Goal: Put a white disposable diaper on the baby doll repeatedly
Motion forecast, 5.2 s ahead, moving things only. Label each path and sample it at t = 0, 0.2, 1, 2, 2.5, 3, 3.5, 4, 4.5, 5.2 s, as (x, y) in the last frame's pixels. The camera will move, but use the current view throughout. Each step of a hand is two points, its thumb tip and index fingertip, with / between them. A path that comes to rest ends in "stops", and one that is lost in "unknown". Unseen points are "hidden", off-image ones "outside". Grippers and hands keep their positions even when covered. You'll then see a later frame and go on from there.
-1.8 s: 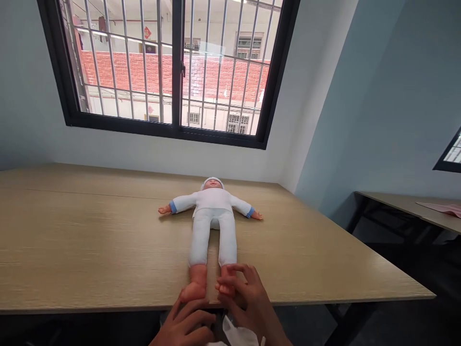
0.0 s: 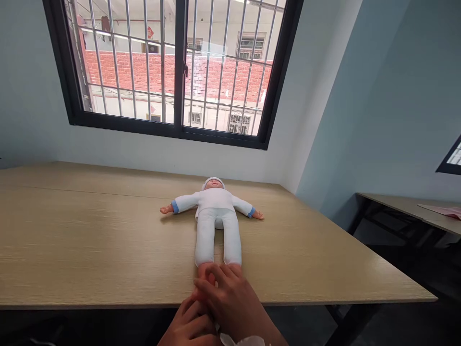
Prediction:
white disposable diaper: (243, 342) (244, 342) (243, 343) (226, 325) (222, 327) (226, 318) (217, 314) (223, 331) (227, 337) (225, 332)
right hand: (202, 289)/(198, 287) (209, 290)/(204, 289) (211, 295)/(210, 284) (219, 283)/(209, 281) (209, 291)/(199, 282) (278, 325)/(232, 289) (203, 342)/(203, 324) (262, 285)/(264, 274) (278, 295)/(270, 293) (293, 328)/(271, 258)

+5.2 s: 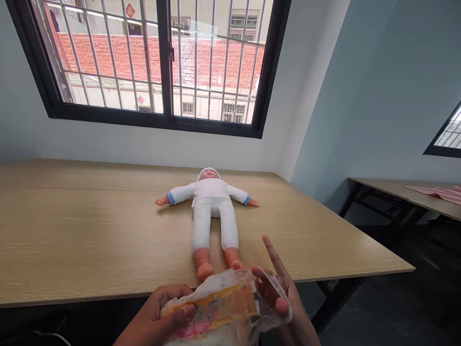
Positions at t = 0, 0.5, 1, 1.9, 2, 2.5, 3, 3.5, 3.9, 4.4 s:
baby doll in white outfit: (212, 202) (212, 202) (212, 202) (207, 199) (205, 197) (207, 182) (211, 179) (213, 181) (211, 195) (199, 194)
white disposable diaper: (220, 313) (210, 313) (216, 318) (258, 273) (273, 260) (306, 188) (256, 224) (220, 246) (211, 266) (213, 264)
left hand: (197, 306)/(192, 317) (190, 303)/(187, 315) (197, 299)/(197, 284) (191, 227)/(216, 232) (186, 220)/(212, 225) (200, 171)/(221, 178) (205, 137)/(228, 147) (207, 140)/(228, 152) (204, 193)/(225, 206) (154, 219)/(174, 220)
right hand: (284, 305)/(265, 243) (270, 268)/(264, 255) (227, 328)/(230, 328) (270, 241)/(258, 235) (287, 212)/(279, 213) (291, 192)/(291, 193) (238, 244)/(235, 229) (204, 314)/(198, 286) (211, 311)/(204, 288) (217, 232)/(217, 225)

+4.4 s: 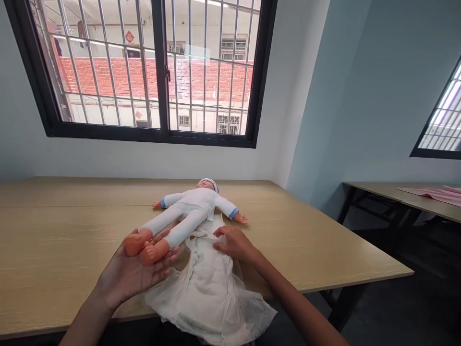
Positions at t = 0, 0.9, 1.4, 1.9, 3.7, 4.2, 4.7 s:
baby doll in white outfit: (194, 207) (195, 206) (201, 197) (201, 201) (205, 191) (205, 209) (204, 212)
white disposable diaper: (210, 279) (210, 278) (210, 279) (210, 280) (199, 248) stops
left hand: (150, 235)/(170, 235) (147, 242)/(178, 239) (176, 183)/(200, 193) (179, 206)/(200, 212) (195, 157)/(215, 166) (194, 233)/(213, 244) (178, 275)/(207, 275)
right hand: (214, 245)/(214, 238) (216, 221)/(216, 222) unknown

